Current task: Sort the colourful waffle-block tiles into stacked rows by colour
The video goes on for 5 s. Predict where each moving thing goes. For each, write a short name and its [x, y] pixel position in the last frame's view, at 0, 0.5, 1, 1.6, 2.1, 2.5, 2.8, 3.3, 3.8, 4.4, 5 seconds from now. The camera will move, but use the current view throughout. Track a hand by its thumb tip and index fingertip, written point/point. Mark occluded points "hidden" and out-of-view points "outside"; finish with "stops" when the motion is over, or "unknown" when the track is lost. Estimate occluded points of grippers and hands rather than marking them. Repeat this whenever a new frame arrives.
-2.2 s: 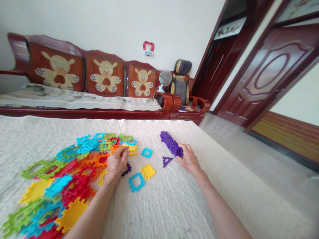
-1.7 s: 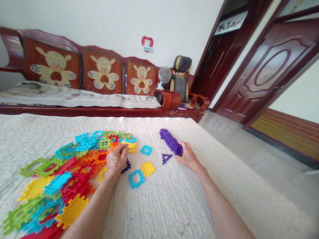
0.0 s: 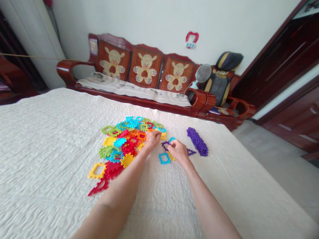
purple square frame tile: [166, 146] [179, 163] [179, 162] [206, 151] [205, 152] [206, 152] [206, 152] [206, 152] hidden hidden hidden
purple triangle tile: [190, 152] [190, 152] [190, 152] [190, 152] [190, 152] [189, 152] [186, 154] [186, 156] [207, 152] [204, 154] [206, 156]
left hand: [159, 135]/[162, 134] [166, 144]/[170, 145] [165, 144]/[169, 144] [165, 143]/[169, 144] [166, 143]/[169, 144] [166, 144]/[169, 145] [166, 144]/[169, 145] [166, 144]/[169, 145] stops
right hand: [169, 146]/[169, 147] [191, 163]/[187, 160] [175, 164]/[181, 155] [202, 152]/[210, 147] [201, 153]/[208, 147] [191, 155]/[188, 149] [187, 156]/[185, 150] [185, 158]/[185, 152] [203, 152]/[209, 145] [200, 155]/[206, 147] [186, 156]/[181, 151]

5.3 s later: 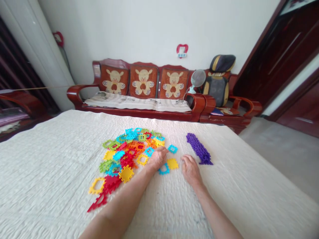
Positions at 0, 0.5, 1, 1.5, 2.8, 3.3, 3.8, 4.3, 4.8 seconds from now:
bunch of light blue tiles: [132, 135] [132, 135] [131, 133] [131, 133] [163, 151] stops
small light blue frame tile: hidden hidden hidden hidden [128, 132] [130, 130] [137, 130] [137, 125] [159, 137]
left hand: [164, 153]/[170, 154] [165, 153]/[169, 150] [138, 139]/[136, 134] [136, 135]/[136, 133] [143, 135]/[143, 136] [135, 131]/[131, 126] [137, 133]/[137, 129] [135, 133]/[137, 128] [155, 141]/[159, 137]

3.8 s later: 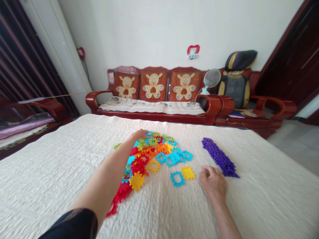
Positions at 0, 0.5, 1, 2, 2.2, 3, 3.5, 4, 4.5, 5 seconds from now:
small light blue frame tile: [148, 133] [147, 128] [172, 142] hidden hidden hidden hidden hidden hidden hidden
small light blue solid tile: [133, 143] [133, 143] [133, 143] [135, 141] [149, 142] [158, 147] hidden hidden hidden hidden
large light blue solid tile: [131, 160] [131, 160] [131, 160] [131, 160] [131, 160] [128, 154] [158, 153] [158, 158] stops
large light blue frame tile: hidden hidden hidden [125, 174] [125, 174] [125, 174] [125, 174] [124, 173] [156, 165] [160, 169]
left hand: [148, 136]/[148, 132] [146, 137]/[148, 131] [167, 146]/[172, 141] [136, 139]/[134, 140] [146, 137]/[144, 138] [127, 159]/[133, 155] [140, 156]/[142, 151] [125, 174]/[128, 169] [138, 156]/[139, 151] [123, 172]/[127, 165]

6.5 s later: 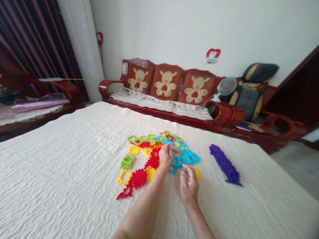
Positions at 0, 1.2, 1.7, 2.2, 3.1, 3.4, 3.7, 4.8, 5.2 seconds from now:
light blue square frame tile: [173, 167] [173, 175] stops
small light blue square tile: [169, 139] [165, 137] [186, 151] [201, 154] [205, 154] [203, 157] [204, 158] [202, 144] [202, 143]
left hand: [169, 148]/[171, 144] [156, 143]/[154, 138] [167, 146]/[169, 141] [171, 149]/[174, 147] stops
right hand: [184, 172]/[183, 165] [165, 136]/[162, 135] [189, 151]/[189, 150] [206, 154]/[206, 151] [208, 155]/[206, 148] [206, 158]/[204, 150] [204, 162]/[201, 153] [205, 148]/[200, 144] [196, 146]/[192, 141]

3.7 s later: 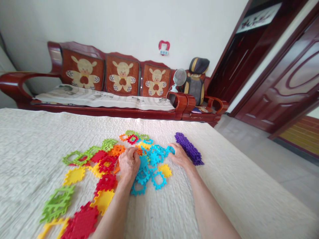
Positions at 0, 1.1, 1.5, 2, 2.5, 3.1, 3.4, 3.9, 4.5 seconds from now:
small light blue square tile: [170, 150] [167, 135] [167, 135] [166, 134] [166, 134] [166, 134] [166, 134] [166, 134] hidden
small light blue square tile: [148, 141] [148, 141] [148, 141] [150, 139] [164, 139] [165, 140] [167, 135] [166, 135] [165, 136]
right hand: [171, 153]/[167, 145] [170, 138]/[166, 135] [162, 139]/[158, 134] [152, 141]/[148, 139] [167, 138]/[165, 135] [163, 143]/[168, 139] [166, 136]/[171, 133] [164, 136]/[169, 133] [164, 140]/[167, 137]

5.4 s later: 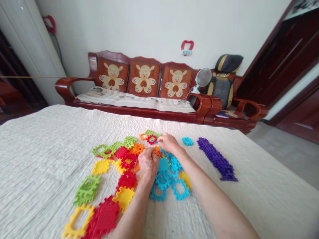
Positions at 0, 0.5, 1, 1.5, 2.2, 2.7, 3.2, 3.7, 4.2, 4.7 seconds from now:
small light blue frame tile: [157, 142] [157, 139] [179, 136] [189, 147] [187, 138] [186, 140] [186, 140] [189, 141] stops
light blue cut-out tile: hidden hidden hidden hidden hidden hidden [180, 154] [180, 154] [179, 153] [189, 147]
right hand: [160, 142]/[158, 143] [159, 140]/[158, 141] [185, 133]/[180, 132] [187, 148]/[190, 148] [186, 140]/[190, 138] [186, 143]/[190, 139] [185, 142]/[191, 137] [183, 153]/[184, 155] [184, 152]/[183, 156] [192, 147]/[190, 147]

